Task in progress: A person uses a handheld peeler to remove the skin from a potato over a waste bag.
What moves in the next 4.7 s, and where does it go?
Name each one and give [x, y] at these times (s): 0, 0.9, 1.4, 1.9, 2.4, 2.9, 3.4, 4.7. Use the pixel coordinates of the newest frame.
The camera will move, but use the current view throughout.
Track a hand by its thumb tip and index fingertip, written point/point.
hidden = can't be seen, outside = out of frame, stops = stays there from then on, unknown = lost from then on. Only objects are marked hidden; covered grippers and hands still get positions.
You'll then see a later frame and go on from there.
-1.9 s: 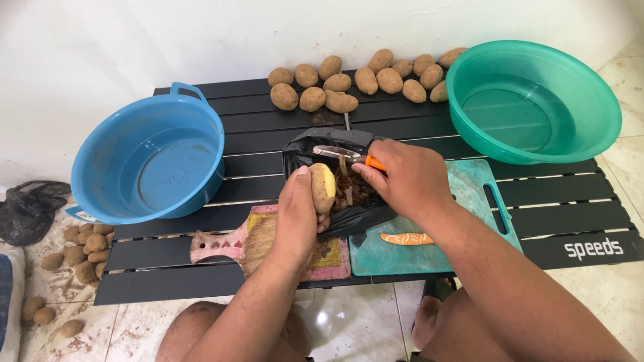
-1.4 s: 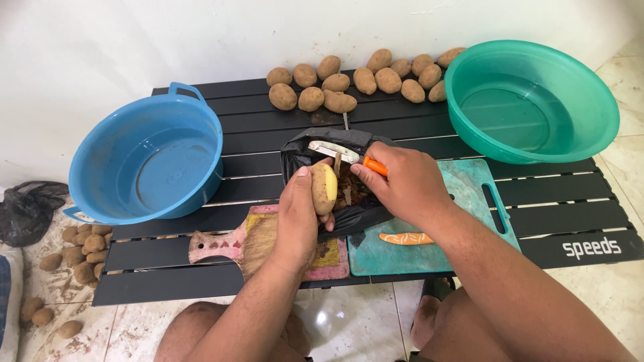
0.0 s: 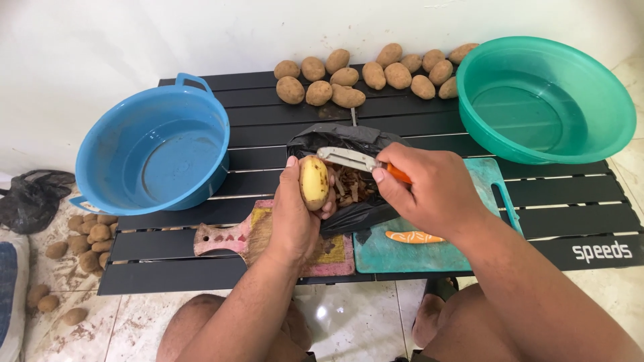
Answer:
partly peeled potato: [314, 182] [321, 186] [319, 185] [321, 185] [325, 188] [327, 188] [318, 182] [321, 180]
orange-handled metal peeler: [372, 165] [355, 177] [351, 184] [353, 182] [355, 178] [365, 156] [356, 175] [354, 185]
left hand: [293, 160]/[328, 158] [302, 161]/[336, 163] [299, 163]/[336, 167] [301, 164]/[338, 167] [306, 167]/[340, 167] [308, 167]/[341, 175] [300, 165]/[324, 168] [304, 165]/[321, 160]
right hand: [379, 170]/[379, 173] [359, 183]/[360, 178] [350, 189]/[356, 186] [352, 187]/[357, 184] [354, 183]/[359, 181] [367, 161]/[371, 168] [359, 180]/[361, 181] [356, 189]/[362, 188]

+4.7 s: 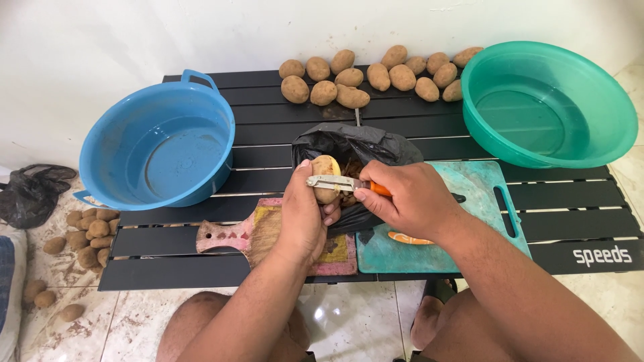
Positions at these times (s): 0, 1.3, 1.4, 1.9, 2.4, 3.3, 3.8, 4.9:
partly peeled potato: [325, 179] [344, 189] [342, 188] [329, 179] [334, 182] [338, 188] [342, 193] [321, 180]
orange-handled metal peeler: [359, 185] [365, 168] [367, 166] [373, 158] [371, 161] [375, 159] [382, 151] [357, 185]
left hand: [308, 164]/[325, 159] [326, 172]/[345, 175] [322, 170]/[343, 170] [315, 163]/[333, 165] [319, 164]/[337, 162] [327, 175]/[343, 156] [333, 179]/[350, 161] [303, 167]/[328, 161]
right hand: [361, 188]/[366, 188] [367, 170]/[370, 182] [365, 166]/[373, 179] [373, 167]/[376, 155] [373, 172]/[376, 158] [376, 170]/[380, 156] [383, 164]/[385, 155] [356, 192]/[361, 188]

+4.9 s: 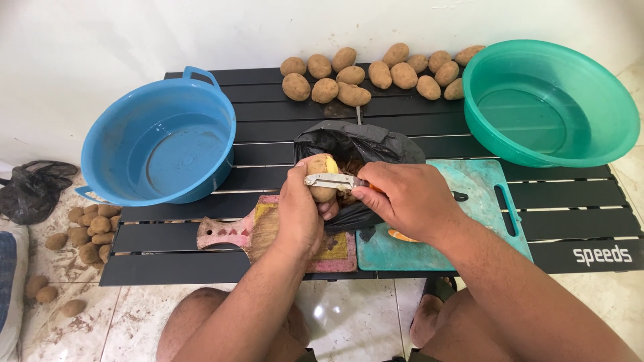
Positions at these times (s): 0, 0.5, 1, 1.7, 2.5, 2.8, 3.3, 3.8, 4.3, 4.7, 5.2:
partly peeled potato: [322, 178] [326, 178] [344, 186] [328, 183] [333, 188] [334, 188] [326, 185] [319, 177] [321, 177] [330, 183] [335, 183]
orange-handled metal peeler: [357, 183] [360, 179] [373, 165] [366, 167] [367, 172] [365, 171] [366, 168] [360, 182] [358, 179] [360, 174] [375, 158]
left hand: [304, 165]/[329, 158] [309, 166]/[330, 157] [322, 171]/[347, 167] [310, 164]/[331, 156] [315, 169]/[334, 163] [316, 169]/[340, 180] [310, 165]/[328, 167] [303, 162]/[328, 164] [304, 160]/[327, 164] [313, 164]/[334, 172] [315, 166]/[339, 170]
right hand: [357, 189]/[362, 186] [357, 184]/[365, 185] [375, 168]/[378, 178] [368, 170]/[373, 177] [368, 172]/[372, 179] [364, 173]/[368, 180] [367, 170]/[372, 179] [358, 184]/[365, 184] [357, 182]/[364, 184] [357, 175]/[367, 182] [373, 161]/[381, 169]

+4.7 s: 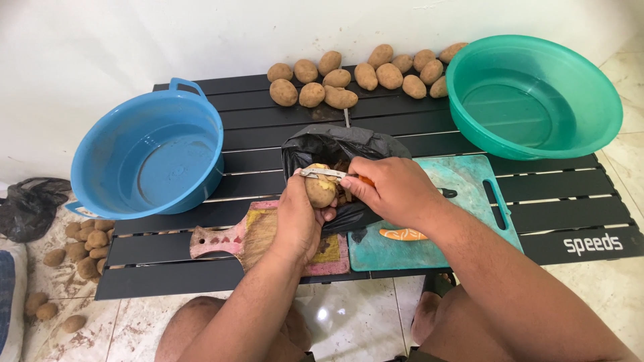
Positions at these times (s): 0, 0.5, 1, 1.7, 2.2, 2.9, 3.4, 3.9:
orange-handled metal peeler: [348, 176] [363, 159] [369, 155] [366, 152] [353, 165] [358, 170] [357, 166] [362, 158]
left hand: [302, 169]/[323, 175] [304, 170]/[328, 173] [294, 168]/[319, 163] [310, 171]/[336, 172] [313, 167]/[344, 167] [304, 168]/[328, 167] [300, 166]/[316, 158] [294, 167]/[316, 156]
right hand: [345, 178]/[355, 184] [360, 163]/[370, 170] [365, 159]/[373, 160] [363, 161]/[371, 155] [353, 175]/[355, 166] [358, 176]/[356, 179] [353, 175]/[360, 170] [362, 164]/[361, 163]

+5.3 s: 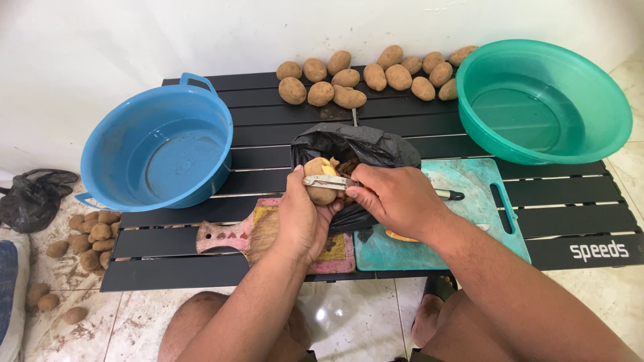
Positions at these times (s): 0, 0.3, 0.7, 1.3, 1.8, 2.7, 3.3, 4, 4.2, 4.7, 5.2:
partly peeled potato: [321, 181] [322, 182] [329, 186] [341, 191] [334, 176] [317, 180] [317, 179] [324, 183] [328, 186] [338, 192] [349, 196]
orange-handled metal peeler: [352, 184] [352, 181] [354, 178] [363, 167] [367, 164] [359, 179] [350, 186] [351, 181] [353, 178] [356, 173] [359, 171]
left hand: [301, 167]/[325, 171] [303, 164]/[326, 171] [311, 168]/[333, 176] [321, 173]/[348, 179] [332, 162]/[326, 157] [298, 165]/[325, 165] [297, 158]/[330, 168] [303, 160]/[335, 170] [307, 162]/[337, 172] [315, 167]/[346, 183] [328, 174]/[356, 191]
right hand: [350, 187]/[358, 190] [349, 184]/[358, 186] [352, 179]/[359, 186] [363, 163]/[372, 181] [352, 177]/[358, 166] [356, 180]/[359, 188] [349, 188]/[354, 191] [348, 182]/[360, 189] [352, 179]/[361, 187] [353, 170]/[364, 187] [359, 165]/[370, 186]

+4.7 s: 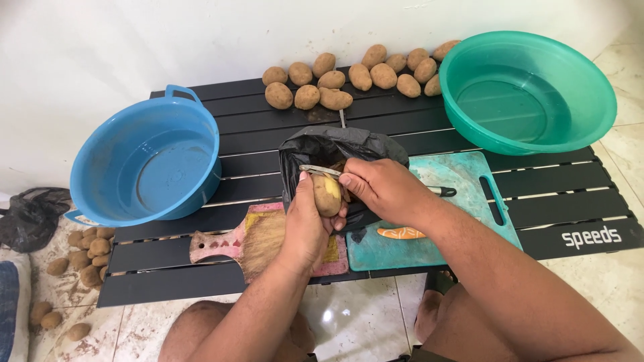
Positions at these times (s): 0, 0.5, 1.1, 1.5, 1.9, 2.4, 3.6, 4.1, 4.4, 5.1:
partly peeled potato: [327, 194] [338, 198] [318, 182] [308, 180] [305, 184] [309, 185] [335, 196] [314, 186] [309, 184] [319, 189]
orange-handled metal peeler: [343, 175] [346, 172] [354, 160] [346, 178] [339, 188] [339, 191] [351, 168] [350, 167] [342, 187] [343, 181]
left hand: [303, 171]/[335, 184] [316, 177]/[345, 193] [298, 165]/[323, 163] [283, 169]/[314, 160] [280, 166]/[316, 168] [284, 167]/[319, 171] [315, 173]/[345, 191] [292, 162]/[326, 176] [285, 163]/[317, 175] [299, 166]/[331, 181]
right hand: [339, 172]/[353, 188] [345, 167]/[359, 186] [353, 160]/[359, 171] [344, 179]/[350, 181] [335, 190]/[342, 188] [334, 194]/[346, 194] [346, 169]/[360, 179] [346, 174]/[354, 175] [338, 187]/[346, 191] [340, 185]/[348, 186]

